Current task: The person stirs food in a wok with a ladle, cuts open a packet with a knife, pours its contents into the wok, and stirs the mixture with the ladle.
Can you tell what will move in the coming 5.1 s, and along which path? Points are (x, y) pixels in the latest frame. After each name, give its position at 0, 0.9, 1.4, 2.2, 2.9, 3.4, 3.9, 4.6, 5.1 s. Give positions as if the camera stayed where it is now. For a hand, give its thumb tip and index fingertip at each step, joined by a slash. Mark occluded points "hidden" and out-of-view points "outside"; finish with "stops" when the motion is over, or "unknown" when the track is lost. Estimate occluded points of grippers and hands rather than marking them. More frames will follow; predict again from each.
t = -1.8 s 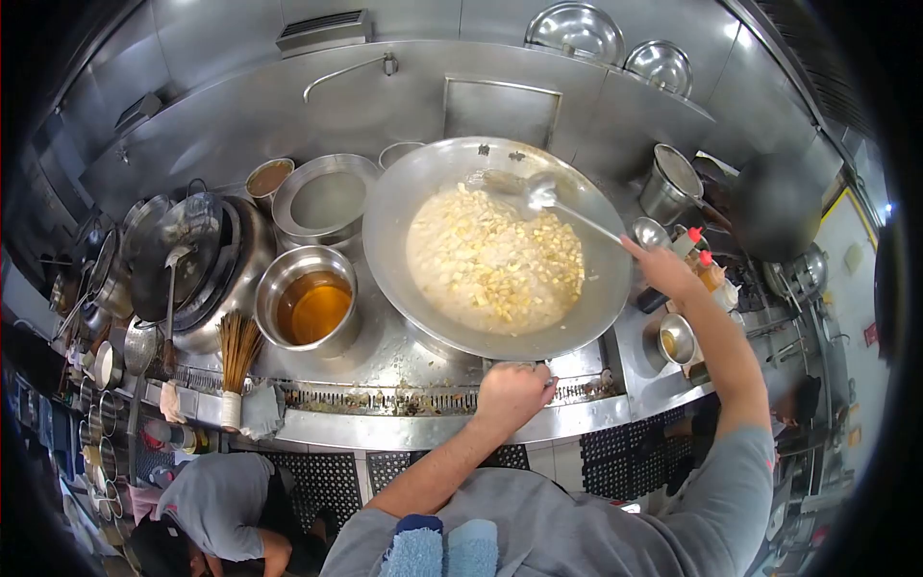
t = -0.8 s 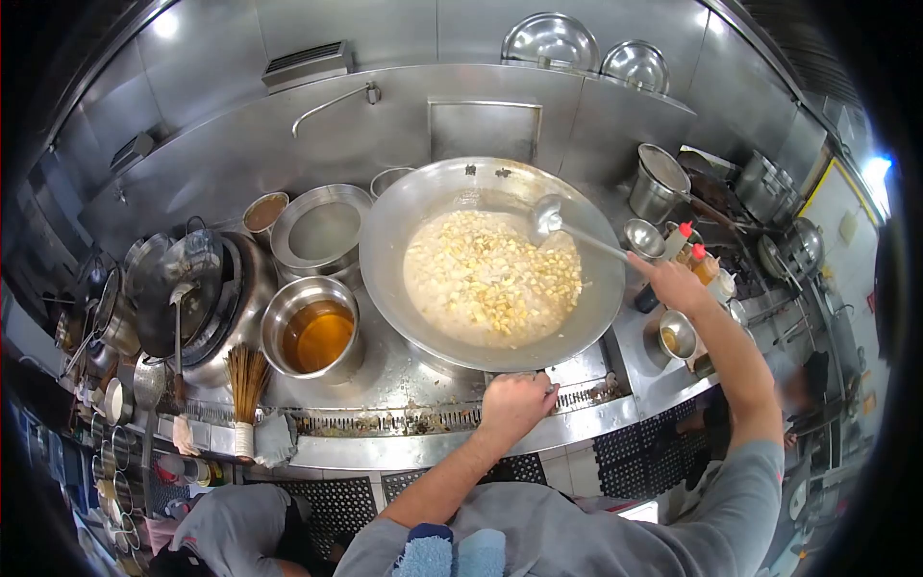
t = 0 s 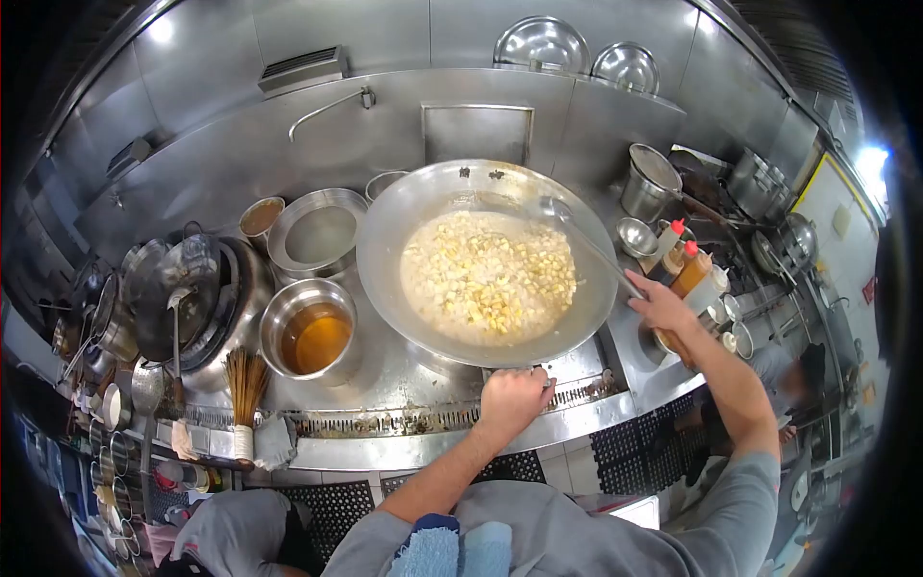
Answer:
steel ladle with wooden handle: (613, 264) (529, 243) (506, 252) (512, 249) (496, 271) (507, 287) (503, 253) (612, 317) (595, 262)
right hand: (633, 301)/(625, 270) (531, 270)/(527, 255) (521, 279)/(515, 259) (515, 276)/(516, 250) (505, 297)/(500, 269) (537, 321)/(526, 287) (507, 274)/(503, 248) (652, 356)/(630, 314) (614, 291)/(603, 258)

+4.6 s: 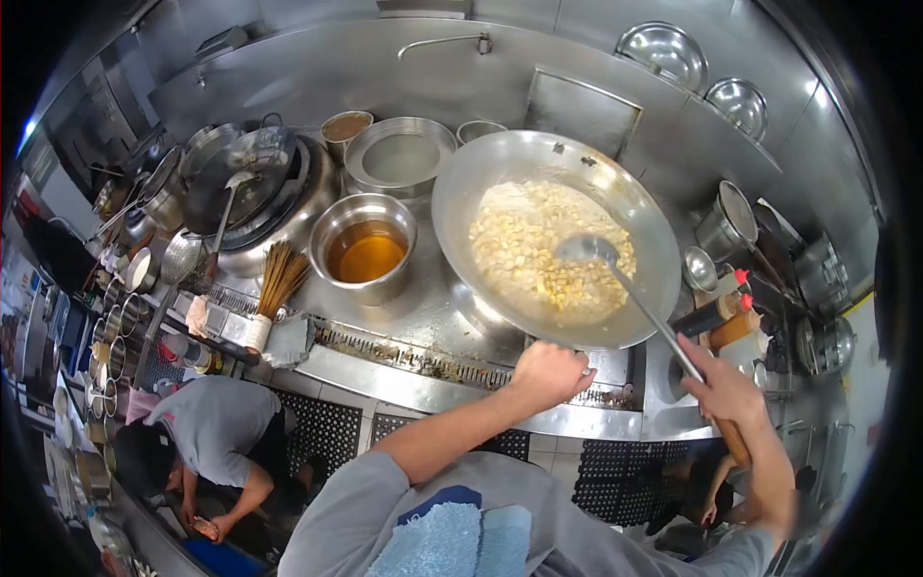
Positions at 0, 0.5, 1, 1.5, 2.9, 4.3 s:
steel ladle with wooden handle: (663, 329) (662, 272) (627, 254) (652, 258) (650, 280) (650, 341)
large steel wok: (555, 239) (567, 242) (572, 240) (566, 235) (585, 242) (627, 268)
right hand: (686, 382)/(680, 333) (670, 306)/(670, 271) (636, 280)/(631, 250) (645, 274)/(647, 243) (651, 306)/(646, 284) (649, 363)/(641, 335)

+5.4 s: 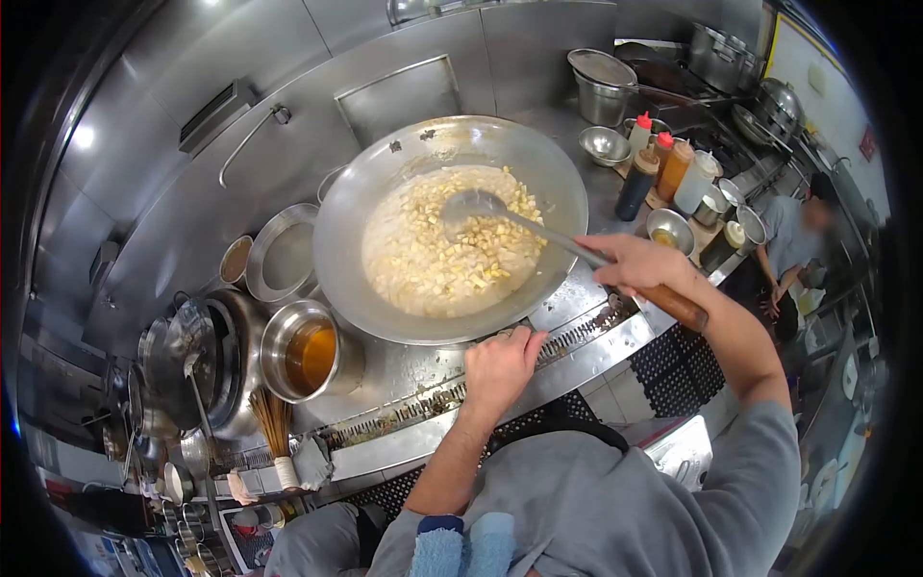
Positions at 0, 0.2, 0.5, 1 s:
steel ladle with wooden handle: (574, 247) (579, 201) (587, 225) (588, 267)
right hand: (599, 278)/(575, 240) (588, 234)/(574, 197) (605, 259)/(590, 223) (609, 306)/(601, 272)

